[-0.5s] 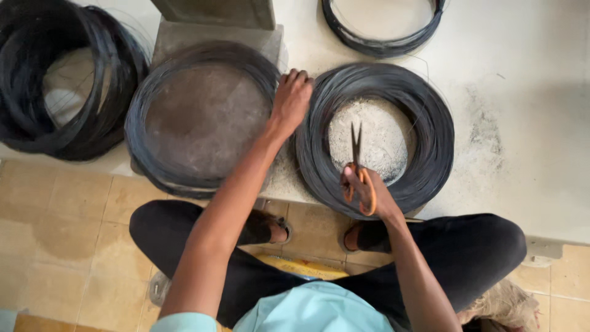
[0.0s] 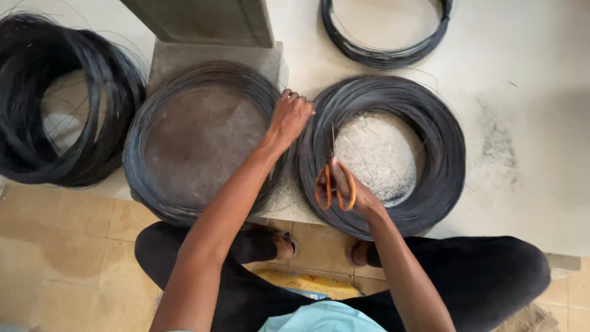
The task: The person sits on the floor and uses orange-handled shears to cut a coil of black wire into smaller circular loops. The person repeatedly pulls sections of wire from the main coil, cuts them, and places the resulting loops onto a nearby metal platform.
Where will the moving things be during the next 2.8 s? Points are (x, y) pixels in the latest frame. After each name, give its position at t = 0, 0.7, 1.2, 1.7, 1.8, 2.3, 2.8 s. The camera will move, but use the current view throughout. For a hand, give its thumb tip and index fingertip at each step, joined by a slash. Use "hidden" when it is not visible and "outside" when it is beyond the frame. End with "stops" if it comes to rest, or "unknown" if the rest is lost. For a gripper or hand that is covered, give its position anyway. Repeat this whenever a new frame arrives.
orange-handled shears: (334, 171) (315, 138) (318, 139) (353, 153) (366, 164) (425, 205) (475, 197)
left hand: (318, 112)/(307, 110) (312, 121)/(312, 119) (311, 117)/(312, 118) (314, 121)/(310, 121) (312, 127)/(306, 128) (344, 155)/(334, 167) (362, 118)/(361, 118)
right hand: (330, 156)/(317, 183) (294, 124)/(298, 159) (300, 130)/(305, 147) (339, 142)/(340, 167) (354, 155)/(353, 181) (404, 199)/(405, 214) (455, 198)/(460, 203)

